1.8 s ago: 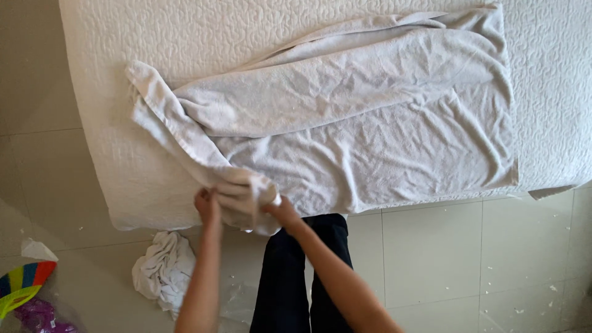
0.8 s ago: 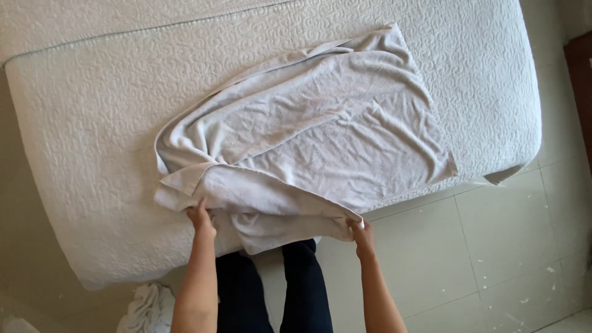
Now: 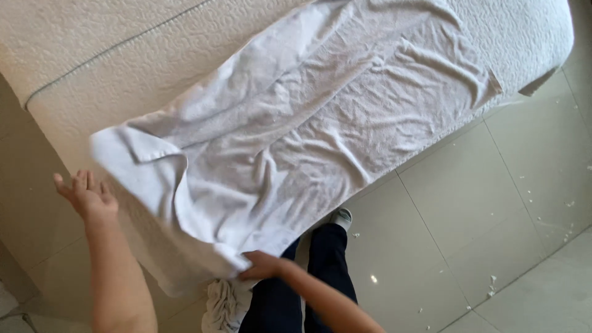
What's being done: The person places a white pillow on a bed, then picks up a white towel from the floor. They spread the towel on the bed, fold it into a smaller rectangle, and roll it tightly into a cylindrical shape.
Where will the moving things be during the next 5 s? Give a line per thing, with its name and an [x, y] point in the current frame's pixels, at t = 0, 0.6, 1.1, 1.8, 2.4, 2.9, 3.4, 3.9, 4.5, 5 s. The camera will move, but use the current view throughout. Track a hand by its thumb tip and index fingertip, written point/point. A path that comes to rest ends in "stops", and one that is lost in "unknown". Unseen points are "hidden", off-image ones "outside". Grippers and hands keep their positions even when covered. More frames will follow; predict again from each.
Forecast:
white towel: [291, 134] [309, 155] [389, 135] [458, 108] [438, 78] [458, 73] [390, 80] [410, 61] [447, 52] [502, 61]
left hand: [77, 175]/[71, 172] [287, 255]/[279, 250] [405, 238]/[405, 230] [491, 194]/[481, 172] [417, 112]/[409, 118] [495, 58]/[480, 61] [453, 118]/[443, 110] [392, 168]/[387, 167] [414, 163]/[398, 166] [413, 179]/[395, 186]
right hand: [240, 278]/[240, 258] [304, 265]/[308, 248] [401, 245]/[399, 249] [499, 168]/[489, 170] [562, 140]/[551, 143] [558, 119]/[550, 123] [508, 98]/[510, 95] [526, 74]/[521, 80] [558, 86]/[557, 90] outside

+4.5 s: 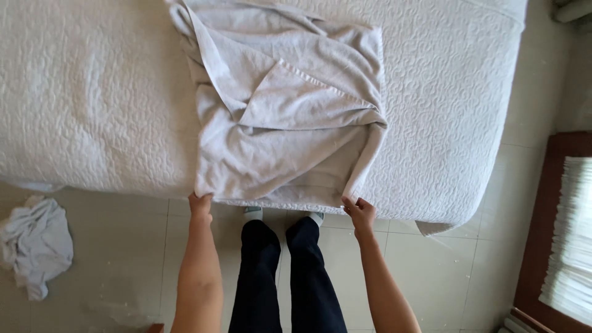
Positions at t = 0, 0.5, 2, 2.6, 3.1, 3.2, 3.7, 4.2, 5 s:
white towel: [287, 111] [278, 132] [155, 274] outside outside outside outside outside outside
left hand: [213, 193]/[202, 187] [153, 191]/[136, 188] [198, 292]/[173, 293] outside outside outside outside outside outside
right hand: [344, 197]/[345, 201] [375, 211]/[369, 201] [211, 301]/[192, 293] outside outside outside outside outside outside

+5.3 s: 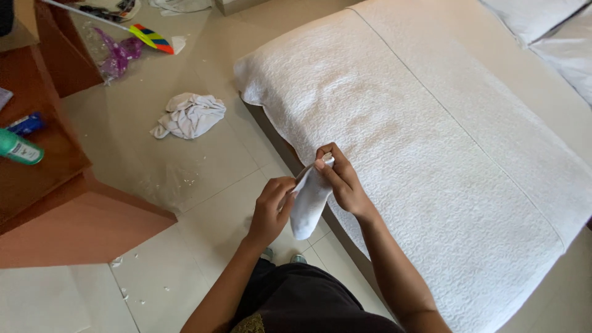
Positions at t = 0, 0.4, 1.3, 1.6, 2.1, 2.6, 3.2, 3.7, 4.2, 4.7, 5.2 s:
white towel: [310, 199] [331, 203] [349, 210] [348, 214] [362, 212] [356, 210] [365, 208] [375, 206] [352, 197] [343, 202] [363, 211]
left hand: [293, 193]/[295, 185] [314, 182]/[316, 176] [330, 181]/[338, 171] [336, 190]/[337, 184] [339, 209]/[336, 203] [330, 200]/[329, 201] [289, 171]/[288, 167] [259, 142]/[254, 138] [252, 123]/[253, 116] [270, 116]/[270, 107] [341, 177]/[347, 174]
right hand: [319, 163]/[318, 160] [354, 168]/[352, 167] [395, 176]/[393, 176] [356, 201]/[359, 198] [372, 186]/[374, 183] [405, 182]/[407, 182] [506, 208]/[508, 213] [534, 226]/[534, 231] [509, 249]/[509, 251] [486, 242]/[486, 246] [429, 203]/[426, 203]

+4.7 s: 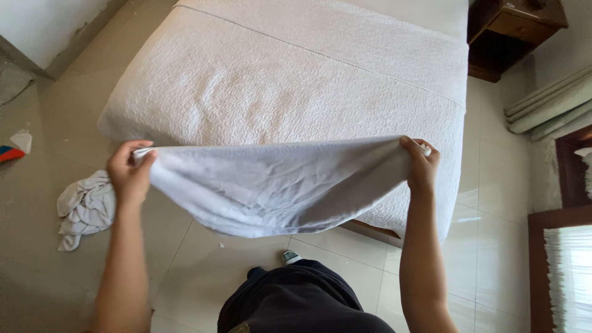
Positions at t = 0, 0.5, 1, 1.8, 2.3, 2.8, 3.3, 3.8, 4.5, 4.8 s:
white towel: [278, 185] [298, 181] [299, 193] [279, 206] [283, 208] [286, 228] [286, 201] [314, 184] [324, 188] [329, 185]
left hand: [157, 154]/[150, 145] [260, 166]/[263, 160] [298, 185]/[299, 165] [293, 183]/[294, 175] [297, 192]/[298, 187] [289, 191]/[288, 184] [297, 194]/[284, 188] [293, 236]/[286, 229] [283, 242]/[293, 238] [281, 245]/[287, 242]
right hand: [401, 141]/[403, 143] [344, 139]/[343, 140] [322, 155]/[311, 146] [310, 173]/[307, 158] [310, 176]/[315, 171] [297, 197]/[293, 181] [317, 174]/[311, 168] [359, 137]/[354, 132] [373, 137]/[370, 134] [383, 138]/[377, 133]

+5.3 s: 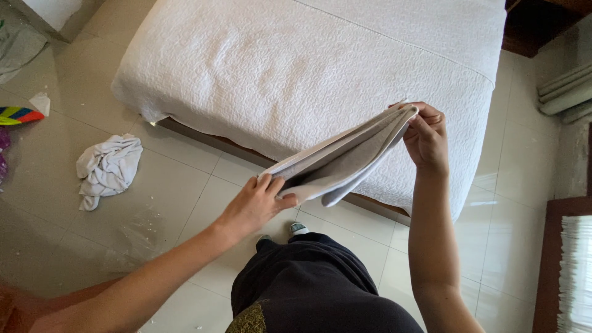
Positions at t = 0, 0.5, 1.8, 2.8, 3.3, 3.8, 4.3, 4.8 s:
white towel: [340, 159] [337, 169] [350, 163] [326, 74] [358, 27] [329, 98] [326, 130] [333, 129]
left hand: [282, 202]/[291, 197] [265, 207]/[274, 198] [315, 224]/[305, 207] outside outside [276, 112]/[280, 108] [262, 178]/[261, 170] [268, 173]/[266, 169]
right hand: [410, 113]/[404, 110] [404, 123]/[398, 119] [421, 110]/[410, 105] [427, 58]/[425, 53] [446, 15]/[459, 1] [355, 142]/[354, 137] [323, 210]/[322, 203] [339, 196]/[342, 191]

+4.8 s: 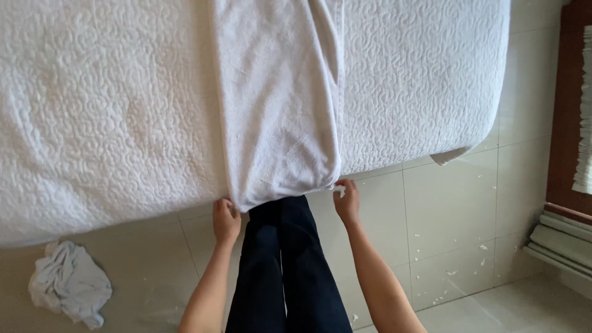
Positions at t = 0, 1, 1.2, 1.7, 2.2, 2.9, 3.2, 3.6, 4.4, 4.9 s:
white towel: [280, 97] [260, 113] [259, 108] [260, 108] [256, 88] [251, 102] [253, 108] [250, 104] [256, 97] [266, 105]
left hand: [239, 209]/[234, 208] [236, 119]/[224, 107] [216, 81]/[201, 73] [195, 61]/[190, 61] [232, 22]/[248, 5] [189, 27]/[189, 20] [184, 27]/[173, 14] [179, 37]/[179, 46] [199, 39]/[188, 42] [206, 56]/[202, 61]
right hand: [337, 191]/[337, 183] [322, 60]/[317, 55] [307, 34]/[311, 28] [294, 16]/[301, 9] [269, 32]/[271, 27] [277, 27]/outside [291, 11]/[292, 8] [289, 9]/[295, 10] [256, 27]/[259, 30] [282, 28]/[285, 23]

